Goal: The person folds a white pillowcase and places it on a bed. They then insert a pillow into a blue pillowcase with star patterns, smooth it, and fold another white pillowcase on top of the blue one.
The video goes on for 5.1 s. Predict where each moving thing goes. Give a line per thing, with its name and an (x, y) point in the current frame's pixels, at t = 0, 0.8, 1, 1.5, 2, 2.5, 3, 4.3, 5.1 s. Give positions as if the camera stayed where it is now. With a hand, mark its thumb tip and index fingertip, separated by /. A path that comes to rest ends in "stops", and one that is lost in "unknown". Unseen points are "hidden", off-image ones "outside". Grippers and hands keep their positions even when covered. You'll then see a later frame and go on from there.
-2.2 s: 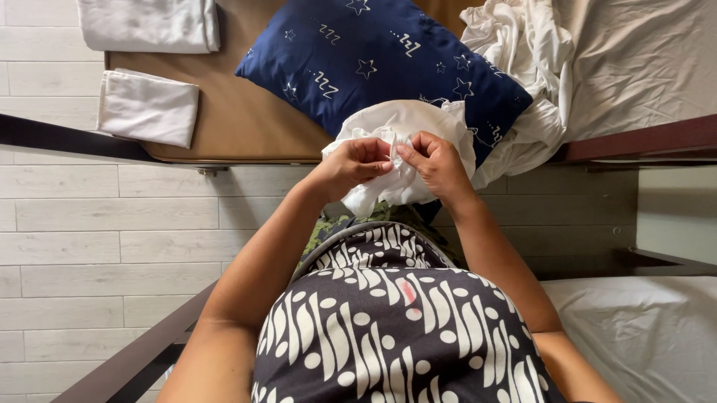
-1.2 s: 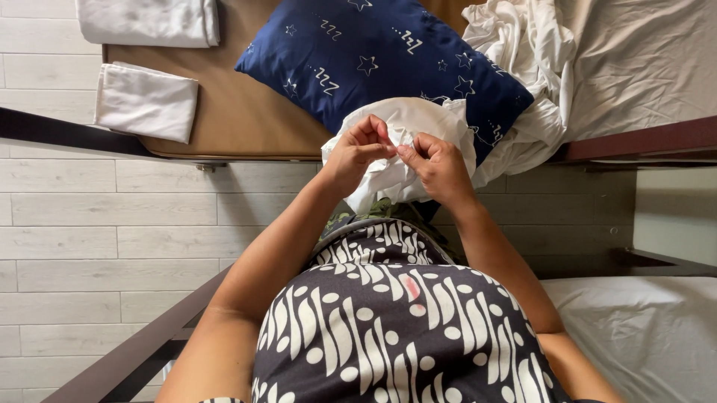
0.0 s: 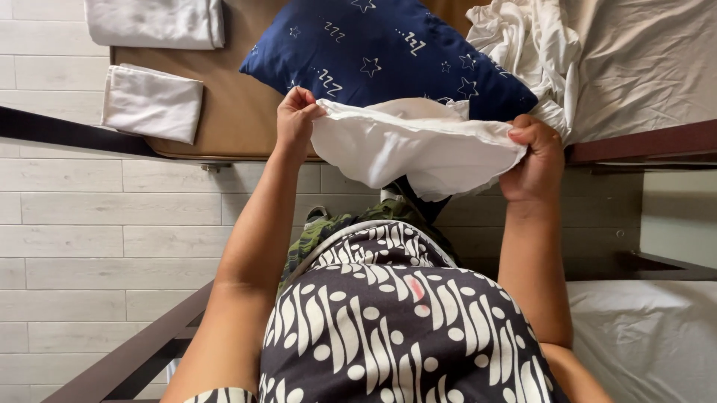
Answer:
white pillowcase: (412, 146) (417, 155) (412, 152) (406, 143) (408, 156) (374, 133) (346, 140) (421, 118) (483, 69)
blue pillow with star pattern: (385, 65) (385, 65) (385, 65) (385, 65) (385, 65) (385, 65) (385, 65) (418, 98) (426, 78)
left hand: (322, 108)/(312, 103) (380, 121)/(371, 115) (366, 116)/(358, 110) (341, 101)/(333, 98) (373, 139)/(383, 131) (264, 34)/(270, 41) (165, 14)/(178, 12) (316, 84)/(305, 83) (379, 18)/(383, 22)
right hand: (521, 131)/(525, 141) (388, 134)/(396, 128) (388, 138)/(396, 145) (393, 151)/(400, 159) (405, 146)/(404, 149) (412, 181)/(421, 174) (448, 187)/(422, 179) (479, 177)/(490, 179) (494, 134)/(482, 135)

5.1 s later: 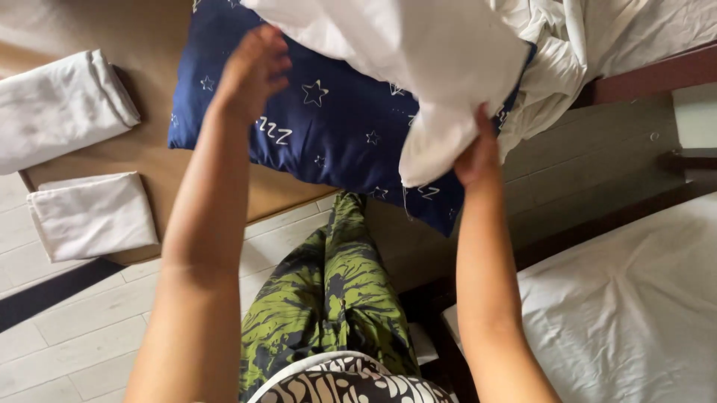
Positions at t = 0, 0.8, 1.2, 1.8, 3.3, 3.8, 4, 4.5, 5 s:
white pillowcase: (420, 56) (442, 50) (439, 69) (336, 154) (363, 107) stops
left hand: (265, 34)/(277, 30) (370, 43)/(371, 36) (378, 50)/(365, 50) (207, 206)/(208, 210) (436, 115)/(439, 94) (342, 66)/(332, 38) (297, 53)/(284, 28) (294, 51)/(280, 25) (382, 87)/(365, 60)
right hand: (466, 119)/(453, 117) (487, 150)/(468, 124) (469, 176)/(441, 153) (390, 288)/(391, 275) (474, 120)/(481, 104) (445, 129)/(464, 104) (414, 120)/(439, 95) (364, 86)/(376, 59) (459, 102)/(480, 77)

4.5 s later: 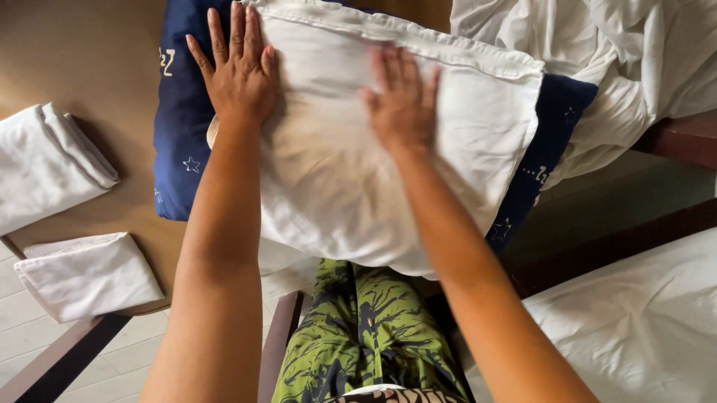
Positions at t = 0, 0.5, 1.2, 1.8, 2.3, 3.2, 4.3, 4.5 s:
white pillowcase: (375, 140) (375, 140) (375, 140) (375, 140) (364, 163) (327, 143) (328, 167) (335, 136)
blue pillow with star pattern: (364, 129) (364, 129) (364, 129) (364, 129) (360, 154) (316, 163) stops
left hand: (272, 47)/(251, 7) (388, 89)/(365, 53) (253, 122)/(227, 90) (246, 118)/(219, 86) (182, 165)/(192, 174) (299, 200)/(272, 175) (199, 274)/(194, 244) (211, 178)/(192, 153)
right hand: (365, 89)/(379, 49) (482, 101)/(510, 69) (470, 102)/(504, 77) (401, 178)/(427, 145) (501, 174)/(547, 177) (399, 159)/(423, 121) (523, 152)/(518, 129) (479, 72)/(484, 55)

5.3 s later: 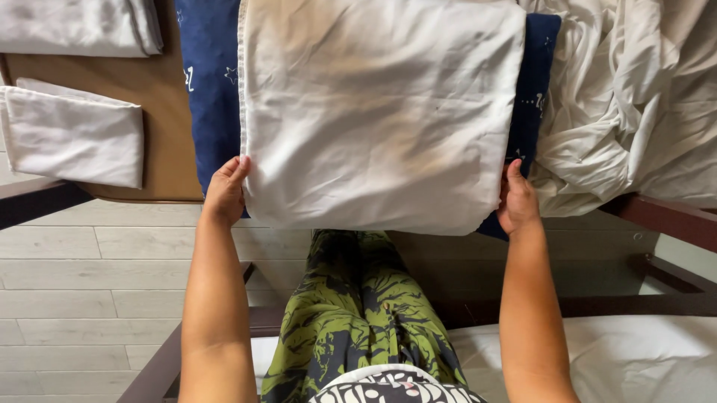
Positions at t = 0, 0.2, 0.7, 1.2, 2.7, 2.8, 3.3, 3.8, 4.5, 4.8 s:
left hand: (249, 158)/(256, 159) (235, 157)/(247, 164) (354, 144)/(339, 116) (319, 107)/(295, 73) (310, 62)/(291, 29) (296, 61)/(273, 32) (425, 120)/(424, 87) (278, 107)/(249, 80) (269, 153)/(238, 135) (246, 174)/(249, 169)
right hand: (512, 161)/(491, 161) (508, 164)/(498, 170) (442, 133)/(462, 108) (419, 134)/(445, 105) (448, 101)/(480, 73) (448, 100)/(480, 73) (455, 102)/(483, 75) (345, 134)/(361, 102) (467, 183)/(504, 167) (494, 183)/(488, 186)

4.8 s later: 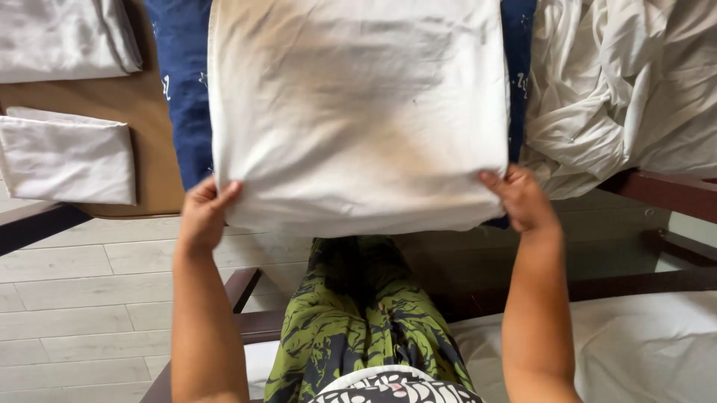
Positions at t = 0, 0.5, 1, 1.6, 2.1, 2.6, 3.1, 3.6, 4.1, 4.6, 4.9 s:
left hand: (236, 182)/(240, 177) (227, 95)/(222, 88) (233, 177)/(230, 180) (395, 137)/(382, 103) (274, 129)/(246, 104) (317, 130)/(287, 106) (382, 107)/(370, 67) (292, 100)/(262, 68) (320, 102)/(286, 77) (316, 113)/(303, 78) (230, 54)/(210, 50)
right hand: (483, 171)/(479, 174) (479, 100)/(476, 99) (488, 179)/(494, 186) (429, 138)/(453, 106) (307, 169)/(305, 136) (445, 123)/(476, 98) (445, 120)/(480, 94) (307, 157)/(304, 121) (447, 125)/(479, 95) (448, 122)/(482, 93) (499, 63)/(500, 64)

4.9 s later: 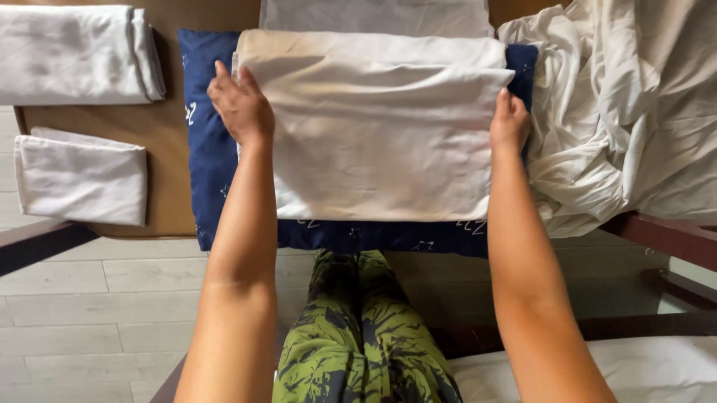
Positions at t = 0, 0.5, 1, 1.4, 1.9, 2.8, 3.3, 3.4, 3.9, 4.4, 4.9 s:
white pillowcase: (373, 125) (382, 103) (378, 10) (380, 128) (387, 130) (387, 141) (379, 137) (379, 137) (379, 137) (371, 129) (373, 141)
left hand: (246, 70)/(228, 65) (248, 27)/(256, 22) (161, 34)/(162, 25) (255, 186)/(261, 185) (260, 106)/(263, 102) (261, 90)/(261, 94) (279, 86)/(265, 72) (333, 95)/(315, 66) (326, 109)/(313, 77) (231, 188)/(233, 173) (259, 187)/(239, 181)
right hand: (504, 90)/(504, 91) (520, 35)/(503, 36) (641, 57)/(620, 34) (494, 191)/(491, 188) (534, 104)/(531, 101) (523, 114)/(521, 110) (502, 101)/(514, 99) (468, 113)/(478, 106) (451, 118)/(477, 87) (504, 208)/(504, 187) (504, 190)/(510, 174)

